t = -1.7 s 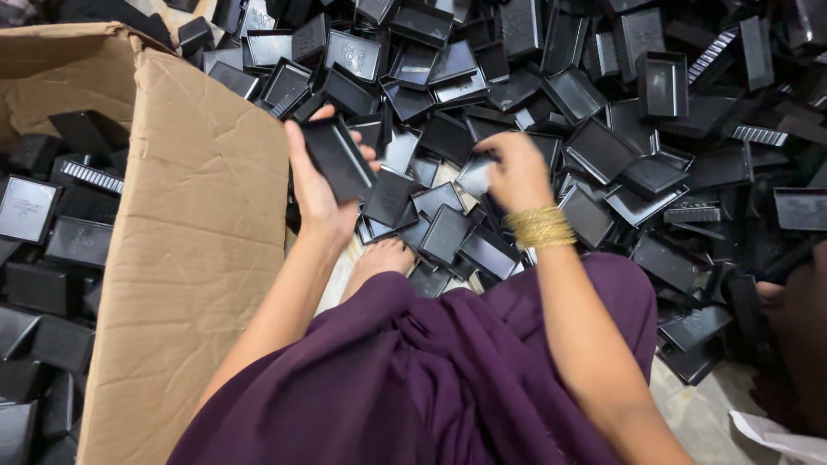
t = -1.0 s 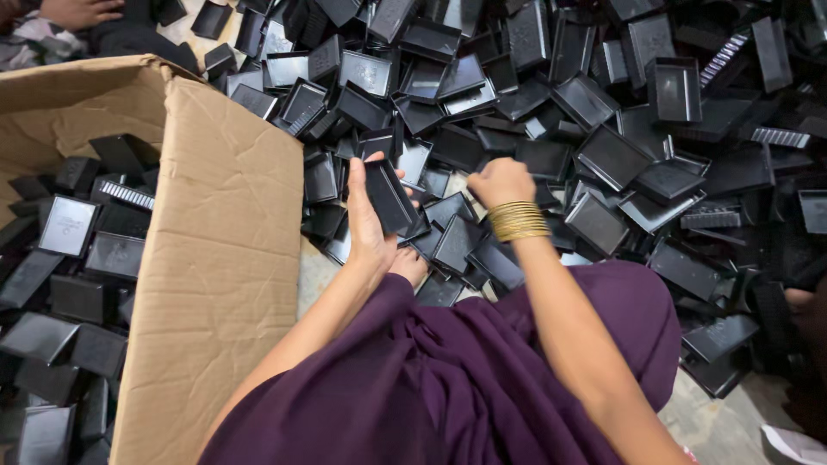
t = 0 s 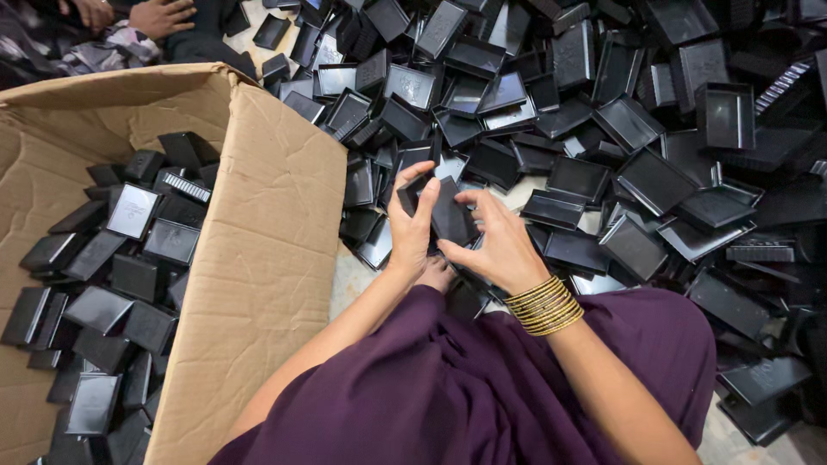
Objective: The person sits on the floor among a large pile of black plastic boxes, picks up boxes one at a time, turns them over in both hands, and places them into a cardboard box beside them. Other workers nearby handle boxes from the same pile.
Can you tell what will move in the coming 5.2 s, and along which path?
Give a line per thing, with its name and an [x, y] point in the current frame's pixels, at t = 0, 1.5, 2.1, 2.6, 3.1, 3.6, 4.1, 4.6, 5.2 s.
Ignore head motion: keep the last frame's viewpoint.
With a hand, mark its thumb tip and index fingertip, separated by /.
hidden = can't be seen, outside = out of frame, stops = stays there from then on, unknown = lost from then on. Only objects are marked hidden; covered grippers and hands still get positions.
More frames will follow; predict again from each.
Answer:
black plastic box tray: [416, 196] [422, 214] hidden hidden hidden hidden hidden hidden hidden
black plastic box lid: [451, 214] [431, 229] hidden hidden hidden hidden hidden hidden hidden
black ribbed box half: hidden hidden [689, 107] [626, 93] [489, 197] [439, 185] [447, 172] [468, 180] hidden
black plastic box half: hidden hidden hidden hidden hidden [397, 157] [410, 197] hidden hidden
left hand: [433, 183]/[430, 168] [427, 190]/[400, 208] [170, 203]/[181, 180] [296, 157]/[313, 151] [443, 165]/[478, 169] [405, 172]/[389, 160] [384, 193]/[382, 164] [429, 198]/[429, 196] [477, 190]/[483, 175]
right hand: [442, 244]/[458, 198] [440, 239]/[442, 214] [570, 144]/[594, 111] [612, 109]/[641, 64] [514, 179]/[516, 159] [509, 186]/[511, 175] [480, 219]/[489, 202] [504, 170]/[509, 152] [572, 169]/[577, 145]

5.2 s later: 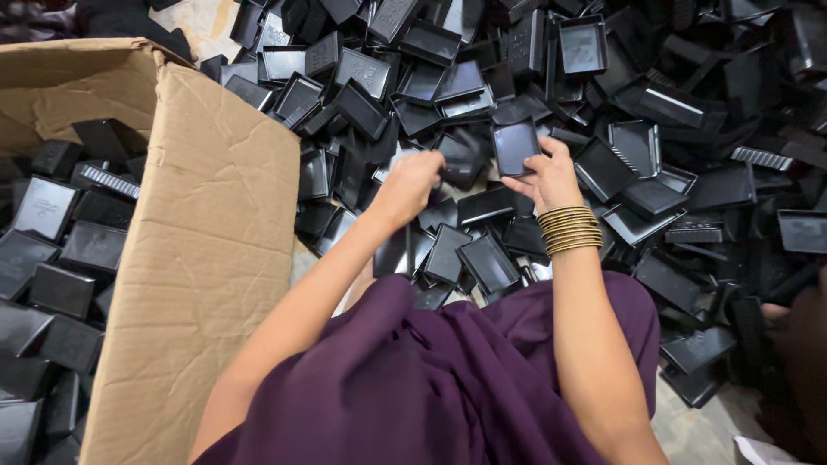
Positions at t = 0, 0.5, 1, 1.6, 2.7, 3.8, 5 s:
black plastic box lid: [516, 147] [406, 162] [442, 150] [402, 178] [397, 194] hidden hidden
black plastic box tray: hidden [392, 160] [420, 181] [383, 183] [393, 177] hidden hidden
black plastic box lid: hidden hidden hidden hidden hidden [557, 128] [516, 192]
left hand: [437, 180]/[443, 164] [392, 161]/[411, 161] [407, 188]/[415, 167] [370, 171]/[394, 158] [378, 172]/[372, 193] [306, 151]/[320, 144] [431, 163]/[432, 151]
right hand: [528, 158]/[533, 135] [412, 195]/[416, 176] [442, 175]/[451, 176] [405, 214]/[417, 157] [412, 221]/[421, 164] [559, 133]/[574, 119] [525, 153]/[521, 154]

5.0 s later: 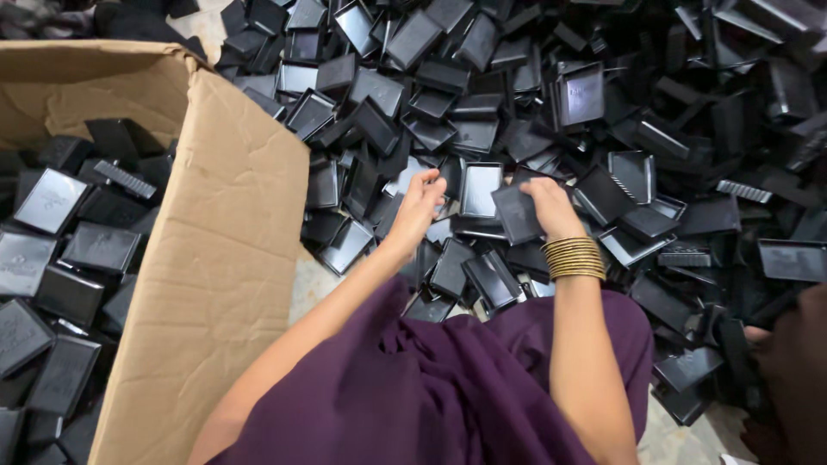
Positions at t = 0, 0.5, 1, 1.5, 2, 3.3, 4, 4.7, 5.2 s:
black plastic box tray: [481, 189] [490, 194] [461, 204] [440, 200] [415, 197] [154, 160] hidden hidden hidden
black plastic box half: hidden [456, 174] [433, 185] [422, 202] [409, 195] [152, 157] hidden hidden hidden
black plastic box tray: hidden hidden hidden hidden hidden hidden [439, 199] [437, 219] [410, 208]
left hand: [442, 181]/[441, 170] [485, 193]/[466, 170] [421, 176]/[445, 168] [413, 183]/[426, 160] [404, 198]/[400, 173] [108, 198]/[168, 155] [432, 176]/[442, 161] [429, 188]/[449, 184] [388, 182]/[415, 182]
right hand: [529, 176]/[524, 177] [493, 186]/[513, 161] [451, 227]/[465, 185] [436, 210]/[457, 162] [405, 223]/[423, 181] [451, 203]/[457, 188] [443, 233]/[443, 218] [519, 183]/[519, 162] [567, 178]/[568, 174]

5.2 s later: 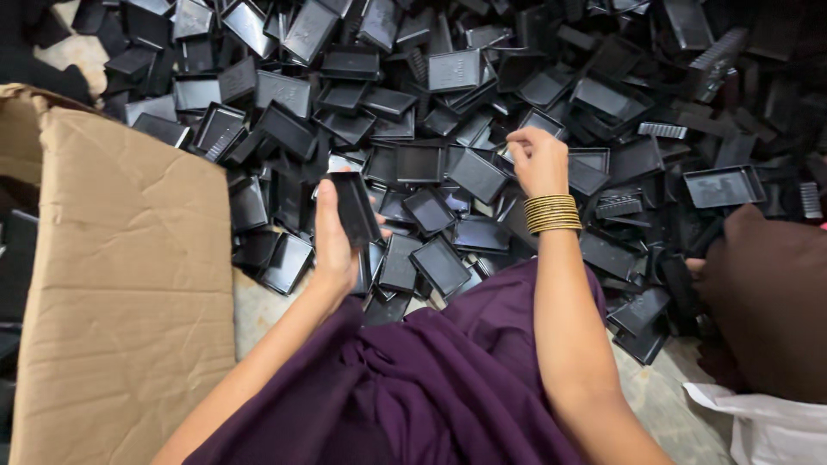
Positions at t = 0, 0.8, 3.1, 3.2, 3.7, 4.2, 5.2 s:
black plastic box tray: [354, 208] [331, 205] [323, 220] [332, 217] [333, 223] hidden hidden
black plastic box lid: hidden [386, 194] [327, 220] [335, 219] [336, 227] hidden hidden
left hand: [323, 186]/[354, 180] [342, 190]/[327, 169] [317, 181]/[308, 193] [315, 194]/[304, 207] [327, 216]/[309, 234] [78, 237]/[103, 231] [394, 178]/[386, 147]
right hand: [509, 144]/[509, 140] [418, 196]/[410, 176] [350, 240]/[353, 213] [355, 233]/[360, 206] [356, 246]/[360, 213] [599, 202]/[659, 212] [414, 210]/[422, 167]

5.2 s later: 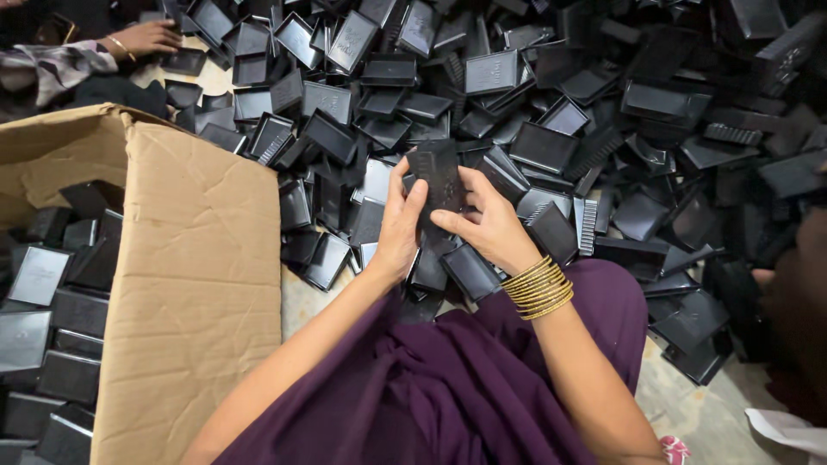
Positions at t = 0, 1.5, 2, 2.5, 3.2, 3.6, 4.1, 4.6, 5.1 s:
black plastic box tray: hidden [371, 209] [401, 234] [391, 211] [387, 212] [390, 215] [176, 211] hidden hidden
black plastic box lid: hidden hidden [433, 192] [405, 202] [398, 208] [395, 217] [178, 212] hidden hidden
left hand: [421, 182]/[416, 152] [327, 180]/[358, 155] [384, 195]/[407, 198] [365, 188]/[390, 168] [350, 187]/[373, 156] [381, 193]/[368, 213] [142, 242]/[194, 211] [230, 180]/[249, 164] [418, 210]/[415, 202]
right hand: [442, 214]/[452, 171] [463, 258]/[454, 222] [449, 207]/[457, 189] [402, 233]/[417, 198] [392, 241]/[403, 190] [408, 237]/[413, 210] [453, 194]/[461, 165] [608, 157]/[655, 136] [543, 160]/[538, 152]

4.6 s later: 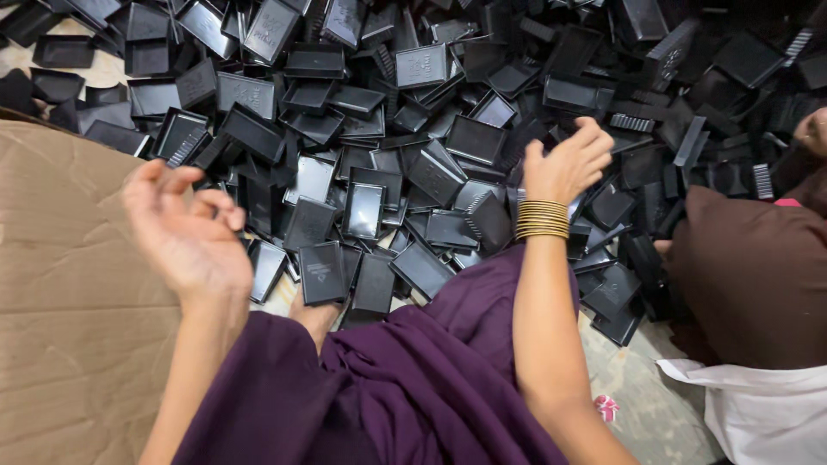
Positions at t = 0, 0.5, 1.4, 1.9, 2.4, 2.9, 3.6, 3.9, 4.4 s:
black ribbed box half: hidden hidden [400, 207] [397, 198] [374, 213] [357, 207] [352, 206] [342, 220] outside
left hand: [133, 184]/[157, 166] [359, 207]/[355, 199] [382, 187]/[378, 181] [362, 189]/[376, 188] [354, 201]/[374, 192] [338, 186]/[346, 161] [335, 192]/[328, 209] [335, 207]/[320, 224] outside
right hand: [534, 146]/[573, 126] [478, 151]/[473, 143] [407, 215]/[409, 180] [406, 212]/[409, 194] [388, 202]/[384, 171] [374, 222]/[378, 177] [364, 233]/[367, 176] [362, 239]/[362, 218] [369, 185]/[379, 157]

